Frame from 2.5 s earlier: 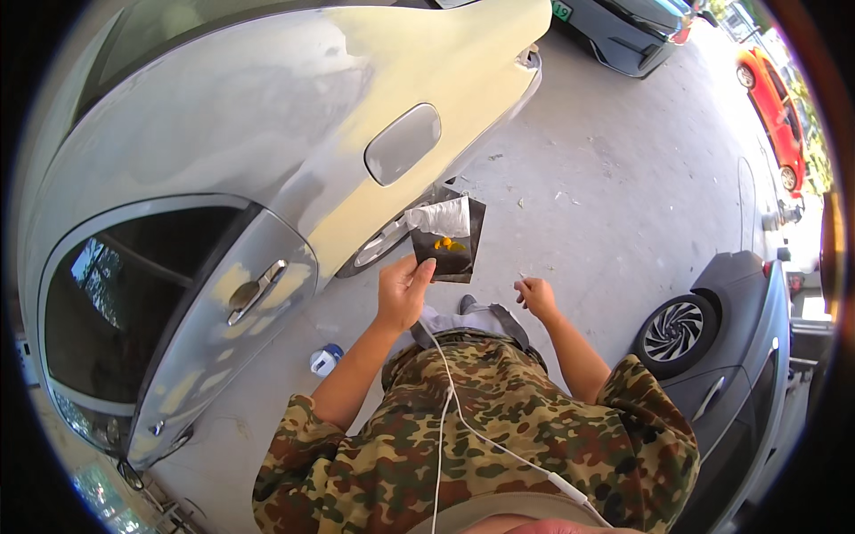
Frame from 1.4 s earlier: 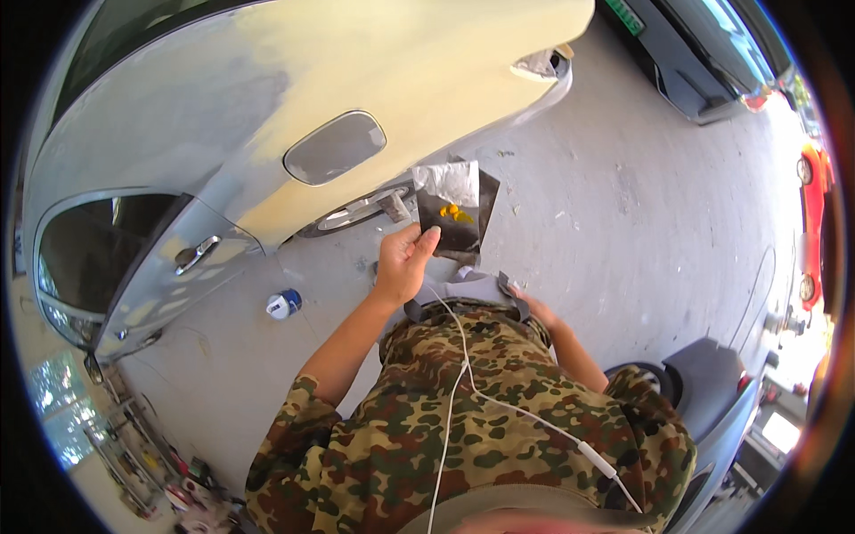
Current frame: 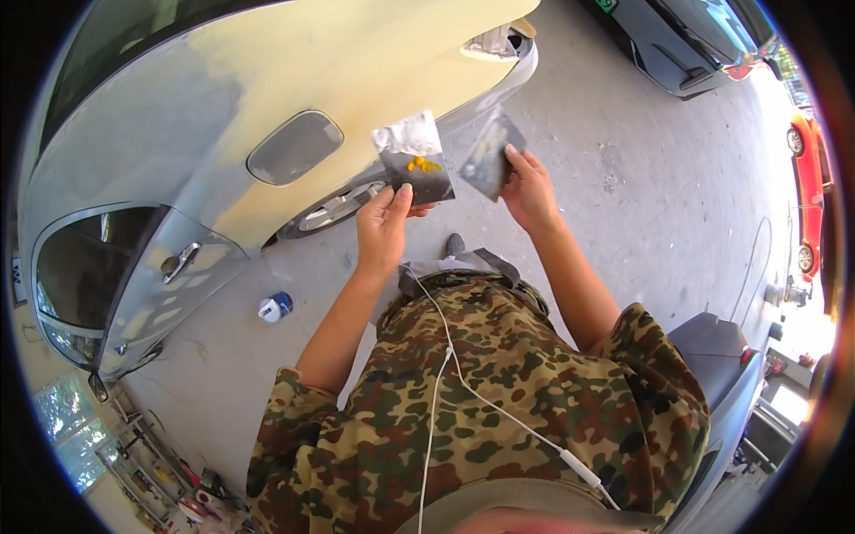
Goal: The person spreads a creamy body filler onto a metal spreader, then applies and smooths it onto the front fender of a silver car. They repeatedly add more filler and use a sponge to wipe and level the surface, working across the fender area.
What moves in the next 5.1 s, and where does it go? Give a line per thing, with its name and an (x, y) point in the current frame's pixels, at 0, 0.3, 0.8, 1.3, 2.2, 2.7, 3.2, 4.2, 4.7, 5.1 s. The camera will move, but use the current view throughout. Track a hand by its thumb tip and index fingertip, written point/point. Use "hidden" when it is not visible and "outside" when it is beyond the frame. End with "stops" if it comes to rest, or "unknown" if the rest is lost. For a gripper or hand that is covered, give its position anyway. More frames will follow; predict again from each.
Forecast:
metal spreader loaded with filler: (414, 159) (390, 148) (400, 145) (410, 160) (408, 167) (407, 178) (407, 179) (371, 133) (394, 163) (391, 159)
dark metal spreader: (492, 155) (469, 158) (478, 153) (453, 160) (453, 173) (514, 119) (452, 159) (428, 165) (449, 156) (424, 142)
left hand: (406, 187)/(422, 192) (402, 180)/(409, 168) (424, 186)/(414, 161) (426, 199)/(423, 169) (404, 189)/(400, 154) (385, 197)/(390, 176) (383, 196)/(388, 177) (345, 164)/(354, 131) (359, 178)/(369, 151) (364, 175)/(376, 154)
right hand: (510, 146)/(499, 144) (488, 152)/(478, 146) (496, 145)/(490, 134) (467, 148)/(455, 143) (472, 159)/(454, 144) (541, 121)/(523, 104) (467, 162)/(459, 153) (450, 164)/(438, 148) (456, 163)/(443, 148) (440, 157)/(423, 136)

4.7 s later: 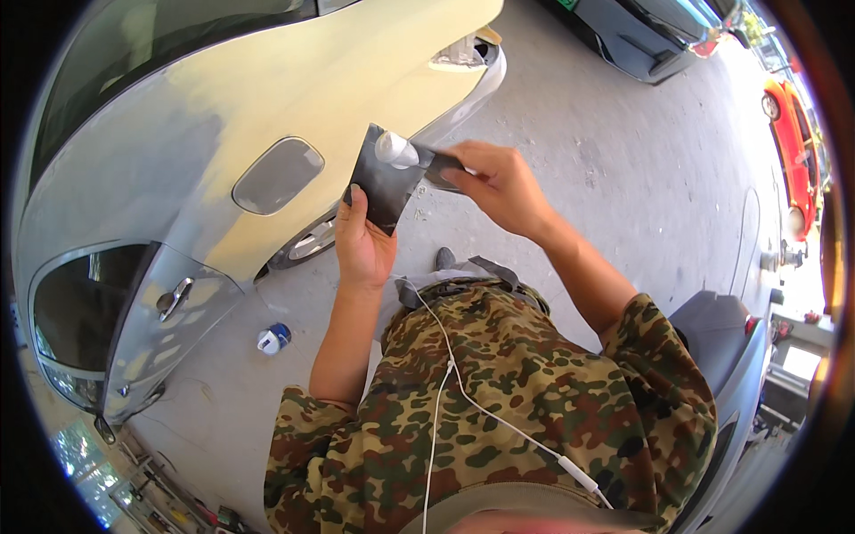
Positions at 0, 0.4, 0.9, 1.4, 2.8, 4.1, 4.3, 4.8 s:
metal spreader loaded with filler: (387, 176) (384, 172) (337, 143) (376, 176) (379, 180) (378, 176) (369, 169) (364, 150)
dark metal spreader: (441, 168) (416, 154) (444, 159) (441, 160) (441, 129) (423, 144) (414, 112) (385, 173)
left hand: (353, 192)/(362, 165) (358, 189)/(369, 168) (299, 186)/(312, 153) (339, 194)/(349, 172) (343, 196)/(352, 175) (336, 191)/(346, 167) (337, 189)/(346, 167) (342, 173)/(347, 151)
right hand: (448, 174)/(435, 160) (432, 169)/(415, 149) (451, 160)/(440, 149) (458, 170)/(434, 156) (459, 146)/(439, 126) (441, 155)/(415, 133) (448, 147)/(425, 119) (417, 188)/(395, 169)

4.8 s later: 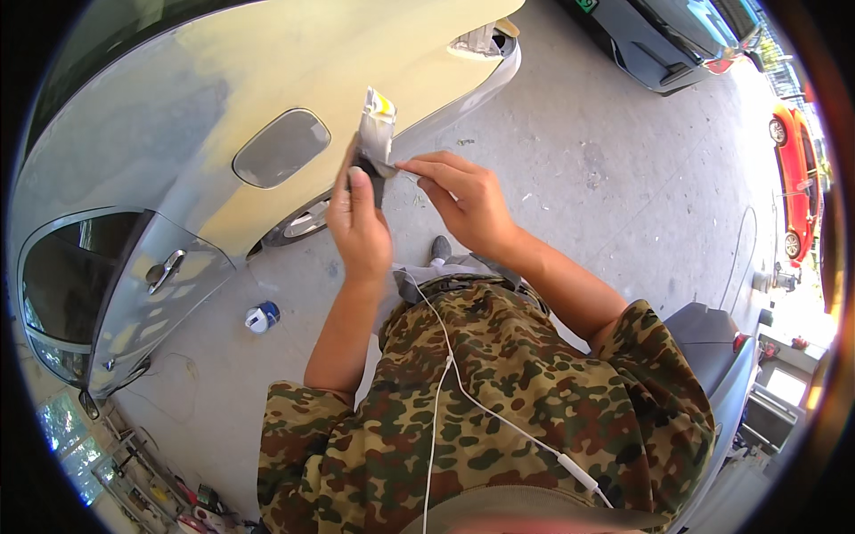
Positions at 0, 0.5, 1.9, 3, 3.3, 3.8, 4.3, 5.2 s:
metal spreader loaded with filler: (373, 144) (384, 168) (381, 163) (387, 170) (393, 165) (373, 139) (387, 168) (387, 146)
dark metal spreader: (394, 168) (419, 133) (448, 134) (421, 125) (437, 116) (404, 173) (420, 127) (400, 141)
left hand: (350, 167)/(355, 144) (341, 185)/(354, 158) (339, 181)/(351, 160) (342, 185)/(357, 158) (353, 184)/(367, 163) (346, 168)/(351, 135) (343, 186)/(356, 159) (371, 177)/(368, 142)
right hand: (426, 185)/(404, 165) (437, 147)/(421, 128) (470, 151)/(447, 127) (447, 135)/(432, 118) (466, 146)/(444, 119) (434, 182)/(414, 161) (446, 150)/(422, 130) (433, 174)/(410, 146)

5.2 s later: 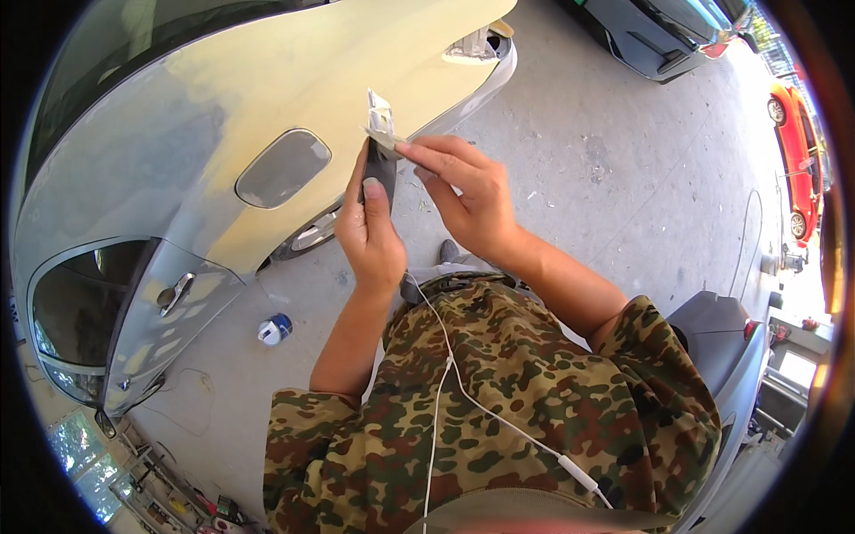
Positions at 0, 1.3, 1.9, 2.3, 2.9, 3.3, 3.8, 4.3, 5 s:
metal spreader loaded with filler: (381, 150) (392, 186) (387, 174) (385, 165) (365, 149) (382, 174) (383, 165) (364, 145) (377, 163)
dark metal spreader: (393, 144) (442, 131) (427, 134) (389, 165) (393, 183) (433, 83) (383, 166) (399, 185) (434, 105)
left hand: (365, 182)/(362, 146) (370, 196)/(376, 169) (349, 190)/(357, 162) (356, 183)/(372, 162) (346, 185)/(345, 153) (337, 192)/(348, 165) (355, 187)/(366, 166) (323, 180)/(334, 148) (339, 185)/(354, 163)
right hand: (428, 175)/(402, 149) (470, 123)/(456, 115) (449, 147)/(434, 129) (430, 180)/(403, 160) (427, 186)/(410, 165) (464, 107)/(443, 90) (436, 174)/(409, 151) (434, 180)/(416, 160) (461, 146)/(443, 121)

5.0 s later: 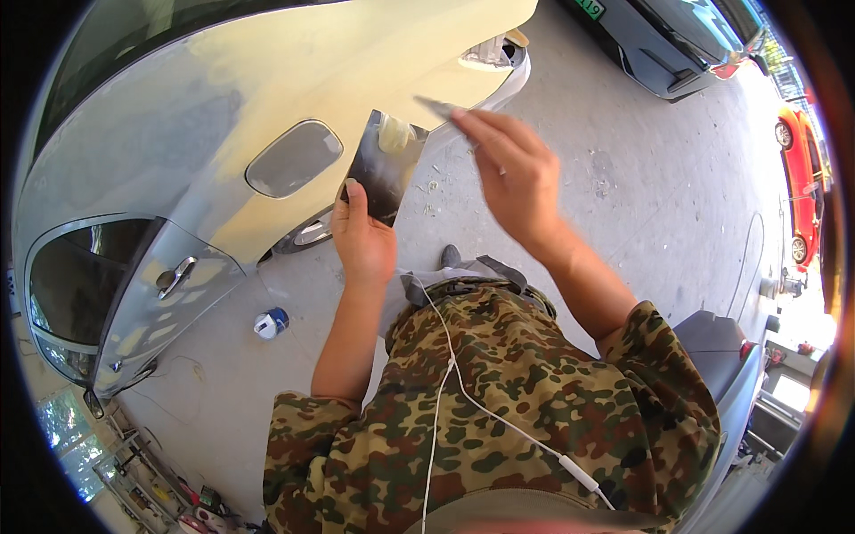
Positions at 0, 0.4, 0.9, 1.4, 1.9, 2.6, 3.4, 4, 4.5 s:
metal spreader loaded with filler: (385, 166) (390, 165) (339, 146) (394, 170) (382, 155) (385, 165) (352, 138) (389, 164) (384, 150)
dark metal spreader: (442, 109) (419, 131) (423, 162) (446, 141) (401, 163) (446, 144) (450, 138) (446, 110) (399, 170)
left hand: (348, 186)/(363, 165) (349, 189)/(363, 168) (307, 190)/(319, 153) (350, 187)/(362, 162) (355, 179)/(360, 153) (343, 185)/(356, 163) (314, 177)/(329, 146) (355, 184)/(368, 162) (358, 176)/(367, 151)
right hand: (468, 149)/(450, 125) (439, 163)/(418, 139) (439, 164)/(423, 143) (466, 156)/(446, 133) (436, 182)/(410, 161) (467, 155)/(447, 133) (466, 140)/(451, 128) (471, 152)/(454, 128) (432, 187)/(412, 168)

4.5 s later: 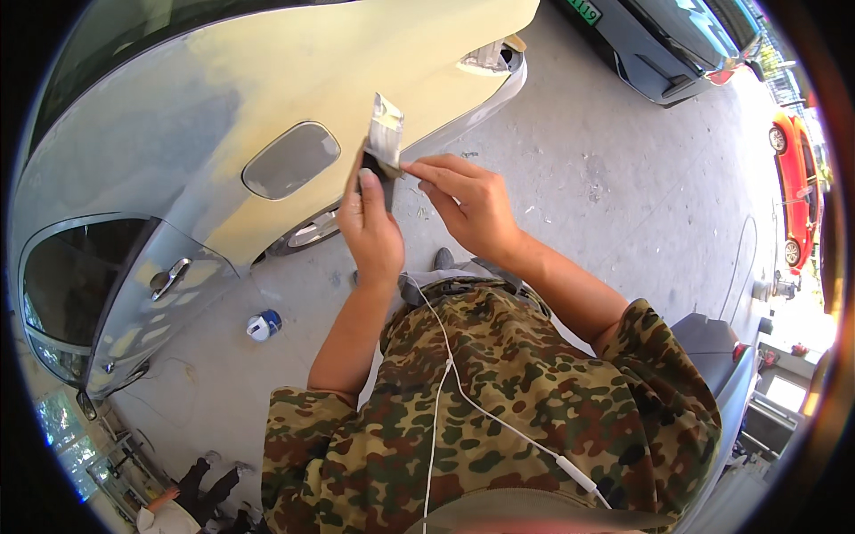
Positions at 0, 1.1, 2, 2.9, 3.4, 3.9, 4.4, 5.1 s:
metal spreader loaded with filler: (382, 147) (384, 155) (375, 161) (362, 150) (377, 167) (378, 146) (382, 172) (374, 157)
dark metal spreader: (397, 167) (398, 131) (446, 133) (467, 108) (445, 117) (395, 150) (470, 92) (382, 162)
left hand: (356, 172)/(364, 147) (363, 180)/(368, 154) (335, 185)/(343, 159) (315, 183)/(335, 151) (338, 186)/(347, 162) (353, 171)/(353, 139) (325, 198)/(347, 165) (343, 186)/(356, 158)
right hand: (430, 185)/(411, 165) (432, 162)/(412, 135) (465, 148)/(444, 129) (481, 115)/(468, 101) (468, 141)/(449, 121) (431, 171)/(408, 149) (489, 111)/(471, 96) (432, 169)/(406, 143)

